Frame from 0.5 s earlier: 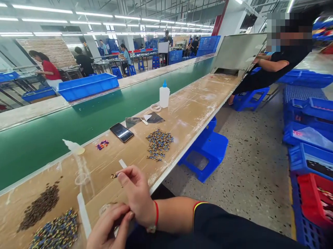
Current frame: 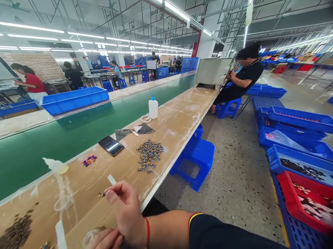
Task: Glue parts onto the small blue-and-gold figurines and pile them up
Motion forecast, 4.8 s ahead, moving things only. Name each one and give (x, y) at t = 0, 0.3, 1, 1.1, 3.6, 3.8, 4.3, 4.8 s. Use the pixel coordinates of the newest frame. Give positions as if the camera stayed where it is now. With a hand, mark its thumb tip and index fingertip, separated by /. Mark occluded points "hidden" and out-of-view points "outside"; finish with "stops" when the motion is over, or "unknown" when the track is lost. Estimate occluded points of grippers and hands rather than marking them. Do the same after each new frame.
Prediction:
blue-and-gold figurine: (102, 195) (102, 193) (97, 208) (94, 214) (92, 215) (88, 222) (86, 225) (78, 235)
right hand: (104, 192)/(105, 194) (106, 192)/(104, 195) (99, 208)/(101, 206) (97, 213)/(96, 212) (93, 215)/(91, 219) (93, 219)/(91, 222) (87, 220)/(89, 222) (78, 233)/(81, 232)

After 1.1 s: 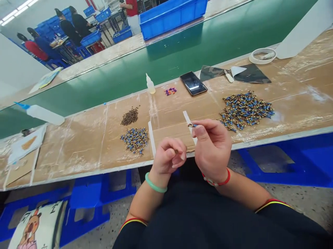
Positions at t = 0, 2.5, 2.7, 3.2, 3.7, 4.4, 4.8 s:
blue-and-gold figurine: (192, 125) (185, 126) (179, 129) (175, 130) (171, 132) (173, 129) (172, 135)
small brown disc part: (176, 151) hidden hidden hidden hidden (140, 146) (145, 145)
left hand: (175, 151)/(176, 155) (188, 152)/(192, 157) (189, 154)/(195, 160) (184, 154)/(180, 155) (156, 142)/(161, 149) (138, 144)/(142, 151) (142, 141)/(145, 148)
right hand: (197, 126)/(193, 126) (187, 127)/(182, 128) (183, 129)/(180, 130) (178, 127)/(175, 130) (173, 131)/(171, 131) (173, 128)/(173, 129) (174, 134)/(170, 136)

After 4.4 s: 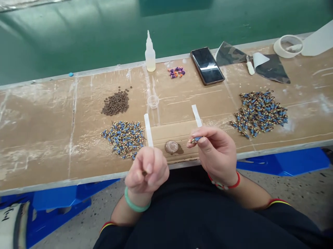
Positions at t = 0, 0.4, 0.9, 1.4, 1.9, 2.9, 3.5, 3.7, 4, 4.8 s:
blue-and-gold figurine: (195, 140) (184, 143) (182, 145) (178, 146) (176, 146) (172, 145) stops
small brown disc part: (144, 173) (147, 160) (155, 166) (154, 168) (153, 167) (151, 166) stops
left hand: (144, 175)/(145, 176) (145, 159)/(146, 163) (153, 169)/(155, 169) (154, 172)/(156, 171) (153, 171)/(154, 172) (150, 170)/(152, 172) stops
right hand: (198, 139)/(193, 138) (188, 141)/(183, 144) (185, 145)/(180, 146) (182, 146)/(177, 149) (181, 145)/(177, 148) (177, 145)/(172, 149) stops

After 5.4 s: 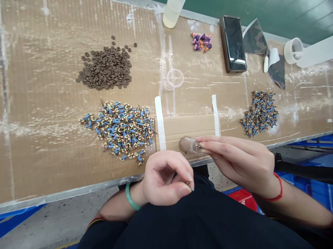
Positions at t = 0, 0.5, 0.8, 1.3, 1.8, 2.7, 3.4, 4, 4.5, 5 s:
blue-and-gold figurine: (199, 147) (235, 144) (303, 203) hidden hidden outside outside outside outside outside
small brown disc part: (188, 183) (192, 182) (262, 216) hidden hidden outside outside outside hidden hidden
left hand: (199, 195)/(186, 188) (204, 191)/(193, 184) (293, 243)/(256, 219) unknown
right hand: (206, 146)/(202, 150) (232, 143)/(233, 142) (305, 191)/(287, 189) unknown

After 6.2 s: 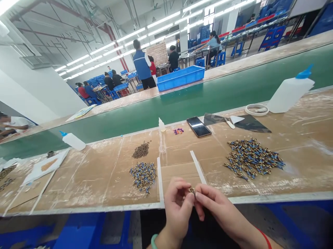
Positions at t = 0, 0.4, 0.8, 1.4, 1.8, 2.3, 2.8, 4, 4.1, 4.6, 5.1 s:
blue-and-gold figurine: (193, 192) (199, 191) (204, 187) (231, 165) (220, 151) stops
blue-and-gold figurine: hidden hidden hidden hidden hidden hidden (147, 191) (140, 178) (153, 186) (181, 190) (180, 191)
left hand: (190, 190)/(189, 187) (200, 195)/(196, 187) (203, 191)/(200, 185) (173, 171)/(169, 167) (159, 170)/(156, 170) (140, 175)/(138, 174) (144, 193)/(145, 192) (142, 179)/(142, 181) (152, 184)/(153, 189) (180, 191)/(180, 194) (180, 186)/(178, 197)
right hand: (192, 189)/(197, 204) (201, 192)/(203, 207) (206, 187)/(208, 204) (230, 166)/(236, 178) (223, 150)/(226, 158) (234, 152)/(232, 153) (206, 180)/(212, 186) (210, 179)/(211, 184) (201, 187)/(197, 184) (185, 193)/(179, 192) (185, 190)/(176, 191)

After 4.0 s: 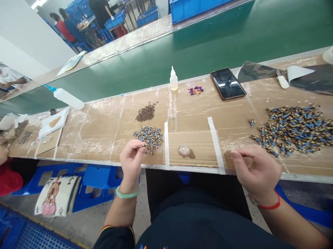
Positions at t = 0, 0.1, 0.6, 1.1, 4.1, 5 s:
blue-and-gold figurine: (144, 146) (160, 156) (195, 165) (195, 167) (267, 165) (232, 157)
left hand: (147, 147)/(147, 148) (159, 156)/(159, 157) (195, 167)/(189, 165) (196, 163)/(188, 168) unknown
right hand: (231, 153)/(230, 159) (218, 162)/(215, 160) (200, 170)/(194, 169) (202, 168)/(192, 170) (294, 174)/(250, 158) (238, 162)/(230, 157)

